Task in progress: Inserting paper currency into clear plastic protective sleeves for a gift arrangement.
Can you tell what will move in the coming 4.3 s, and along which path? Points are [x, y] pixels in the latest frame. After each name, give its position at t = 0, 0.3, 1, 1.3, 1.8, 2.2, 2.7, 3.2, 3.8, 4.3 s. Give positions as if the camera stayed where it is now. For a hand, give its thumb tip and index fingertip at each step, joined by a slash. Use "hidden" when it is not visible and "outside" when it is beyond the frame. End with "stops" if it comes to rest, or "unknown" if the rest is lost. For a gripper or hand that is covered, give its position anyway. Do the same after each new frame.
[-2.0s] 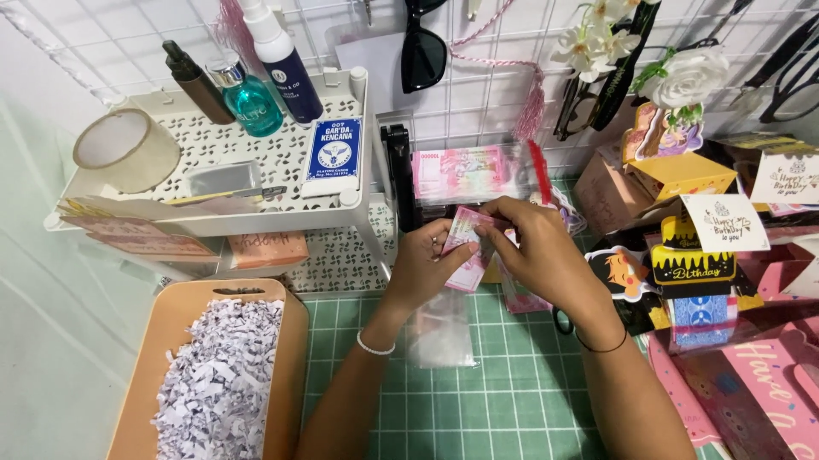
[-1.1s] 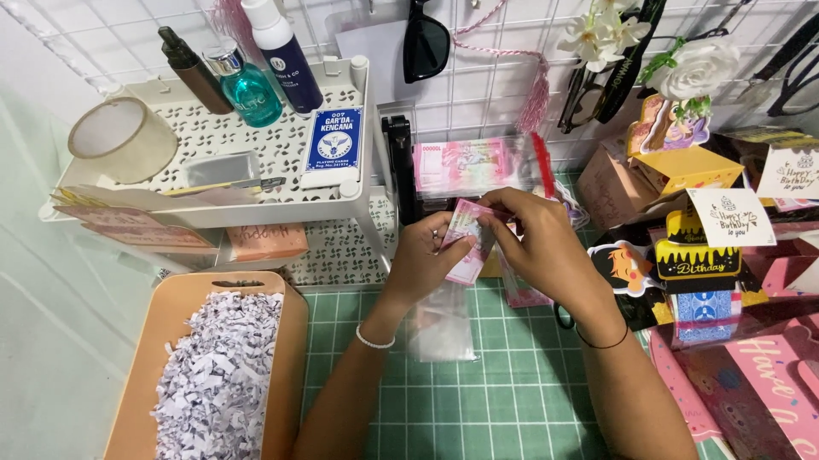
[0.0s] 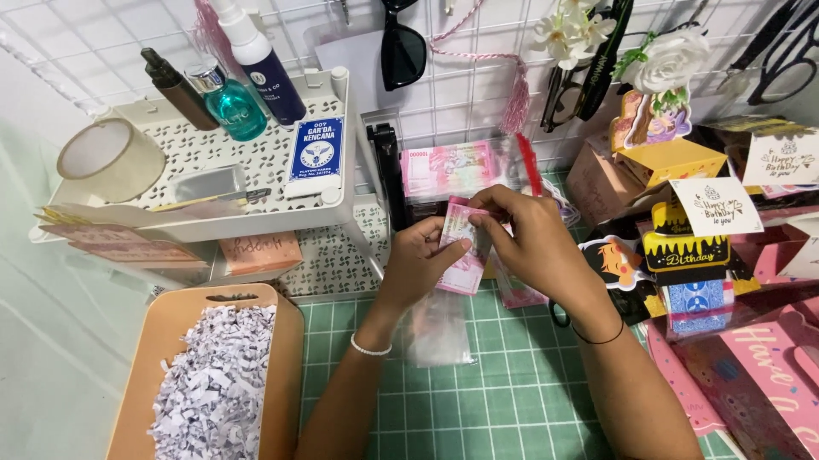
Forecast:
pink banknote in clear sleeve: [462, 245] [460, 246] [459, 246] [462, 249] [461, 251] [465, 253] [461, 258] [463, 254] [458, 259] [462, 263]
left hand: [465, 246]/[466, 231] [464, 246]/[465, 232] [465, 242]/[465, 227] [465, 244]/[465, 228] [467, 247]/[469, 233] [471, 250]/[470, 237] [474, 252]/[473, 228] [476, 259]/[476, 232] [479, 255]/[486, 243] [481, 261]/[488, 243]
right hand: [481, 222]/[469, 214] [480, 213]/[468, 197] [468, 227]/[464, 209] [469, 227]/[464, 213] [472, 226]/[463, 226] [466, 229]/[462, 235] [466, 236]/[468, 238] [475, 237]/[463, 225] [460, 236]/[452, 228] [466, 234]/[460, 225]

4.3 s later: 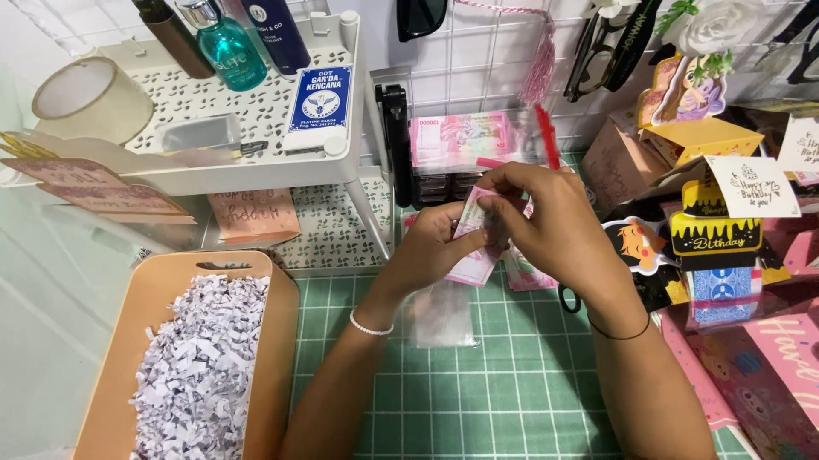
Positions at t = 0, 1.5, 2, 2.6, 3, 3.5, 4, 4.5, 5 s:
pink banknote in clear sleeve: [475, 235] [476, 248] [473, 245] [477, 255] [485, 254] [476, 257] stops
right hand: [482, 203]/[475, 192] [478, 210]/[471, 195] [478, 208]/[469, 199] [474, 214]/[474, 216] [472, 214]/[474, 215] [473, 221]/[470, 221] [470, 222]/[473, 230] [475, 226]/[472, 227] [477, 225]/[480, 236]

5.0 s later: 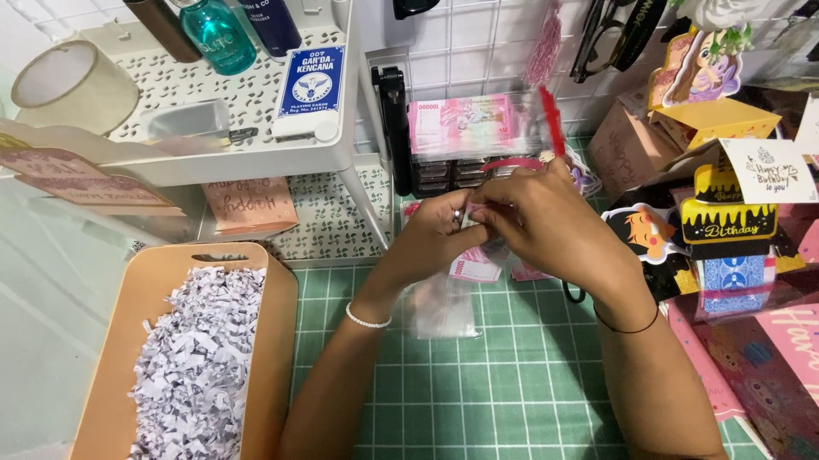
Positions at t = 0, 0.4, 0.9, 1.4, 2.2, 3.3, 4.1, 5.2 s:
pink banknote in clear sleeve: [477, 250] [484, 251] [481, 248] [478, 249] [477, 250] [477, 244] [474, 223] [468, 136]
left hand: [497, 230]/[503, 211] [501, 231]/[506, 207] [500, 238]/[507, 198] [496, 237]/[502, 195] [502, 242]/[508, 203] [496, 231]/[502, 221] [479, 210]/[485, 199] [449, 193]/[442, 159]
right hand: [479, 213]/[482, 225] [478, 214]/[491, 231] [481, 213]/[480, 208] [486, 210]/[481, 203] [490, 217]/[487, 200] [498, 206]/[495, 183] [538, 152]/[558, 103] [506, 137]/[505, 133]

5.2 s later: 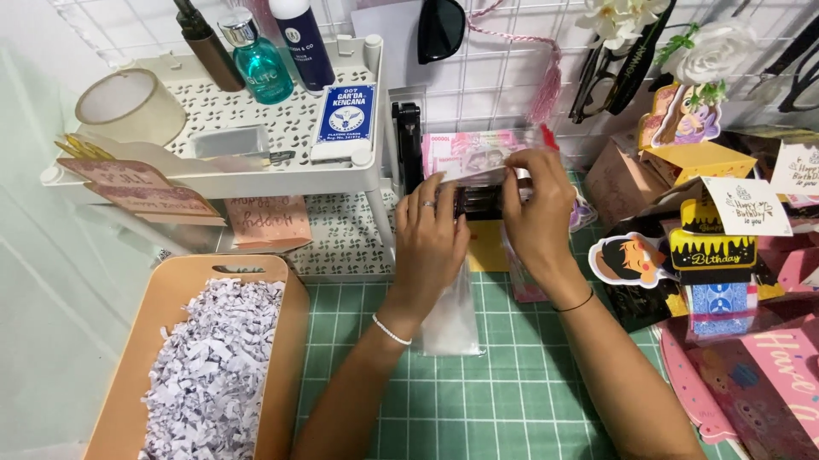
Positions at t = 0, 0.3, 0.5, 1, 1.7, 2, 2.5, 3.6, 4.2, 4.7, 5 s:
pink banknote in clear sleeve: [476, 166] [471, 153] [468, 152] [467, 151] [473, 154] stops
pink banknote: hidden hidden hidden hidden hidden hidden hidden [517, 251] [521, 245] [545, 205] [554, 200]
clear plastic sleeve with red strip: [450, 300] [450, 300] [450, 300] [450, 300] [450, 300] [450, 300] [474, 285] [483, 276] [482, 278] [548, 294] [564, 296]
left hand: [460, 216]/[455, 185] [457, 224]/[440, 182] [458, 230]/[437, 183] [460, 230]/[438, 180] [435, 273]/[427, 250] [440, 268]/[429, 238] [439, 245]/[439, 243] [460, 237]/[464, 229] [468, 228]/[469, 218] [483, 224]/[479, 215] [484, 219]/[479, 214]
right hand: [512, 169]/[511, 165] [510, 166]/[501, 163] [504, 175]/[494, 169] [505, 174]/[497, 169] [530, 244]/[540, 230] [527, 245]/[536, 228] [536, 240]/[532, 231] [542, 228]/[540, 221] [541, 226]/[540, 219] [567, 201]/[568, 155] [577, 198]/[585, 150]

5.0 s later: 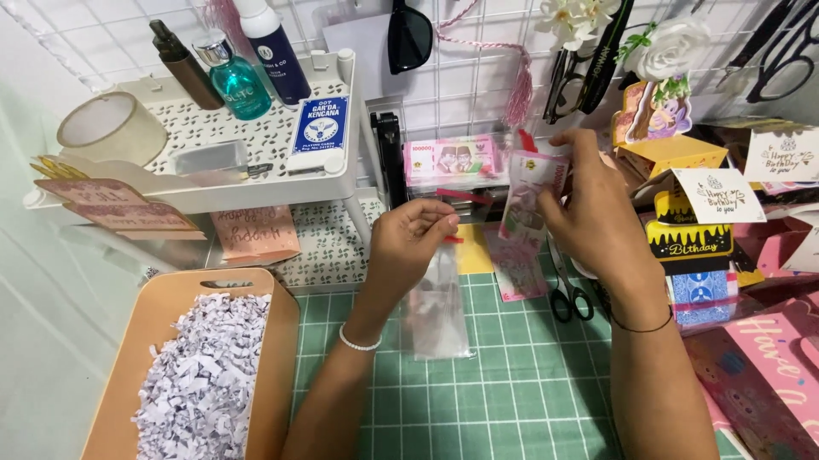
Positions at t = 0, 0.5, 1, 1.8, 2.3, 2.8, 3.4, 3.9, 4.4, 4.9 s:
pink banknote: [529, 198] [528, 184] [510, 205] [511, 229] [496, 260] [487, 243] [475, 261] [472, 259] [487, 244] [495, 245]
clear plastic sleeve with red strip: [440, 266] [437, 263] [440, 262] [444, 252] [445, 269] [445, 255] [443, 261] [443, 262] [455, 264] [457, 250]
left hand: [460, 221]/[457, 216] [448, 217]/[448, 197] [461, 222]/[453, 205] [457, 212]/[453, 203] [472, 220]/[465, 210] [461, 214]/[457, 204] [473, 225]/[472, 214] [459, 218]/[474, 207] [470, 252]/[479, 226] [475, 253]/[481, 227]
right hand: [550, 195]/[555, 148] [557, 185]/[540, 164] [542, 183]/[547, 178] [529, 204]/[525, 204] [499, 237]/[496, 233] [500, 222]/[495, 213] [496, 243]/[487, 245] [494, 249]/[486, 248] [505, 256]/[498, 255] [501, 217]/[508, 223]

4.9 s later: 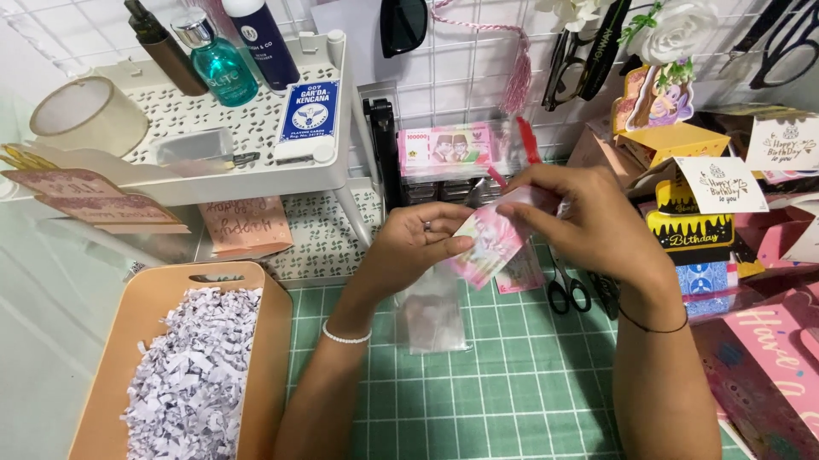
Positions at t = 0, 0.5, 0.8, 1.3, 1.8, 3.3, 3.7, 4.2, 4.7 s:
pink banknote in clear sleeve: [447, 147] [447, 147] [447, 147] [447, 147] [441, 151] [461, 237] [469, 244] [458, 247] [451, 237]
pink banknote: [494, 238] [535, 184] [551, 178] [537, 216] [477, 360] stops
clear plastic sleeve with red strip: [454, 243] [439, 250] [439, 252] [441, 273] [433, 289] [429, 306] stops
left hand: [472, 246]/[479, 219] [463, 227]/[462, 207] [465, 227]/[462, 221] [450, 251]/[454, 246] [433, 273]/[435, 254] [461, 221]/[450, 172] [464, 228]/[464, 225] [465, 223]/[473, 216] [453, 209]/[460, 210]
right hand: [500, 208]/[507, 215] [562, 183]/[568, 173] [565, 168]/[576, 157] [545, 204]/[540, 186] [487, 188]/[475, 157] [497, 224]/[483, 198] [541, 198]/[537, 174] [498, 211]/[512, 166] [480, 209]/[487, 175]

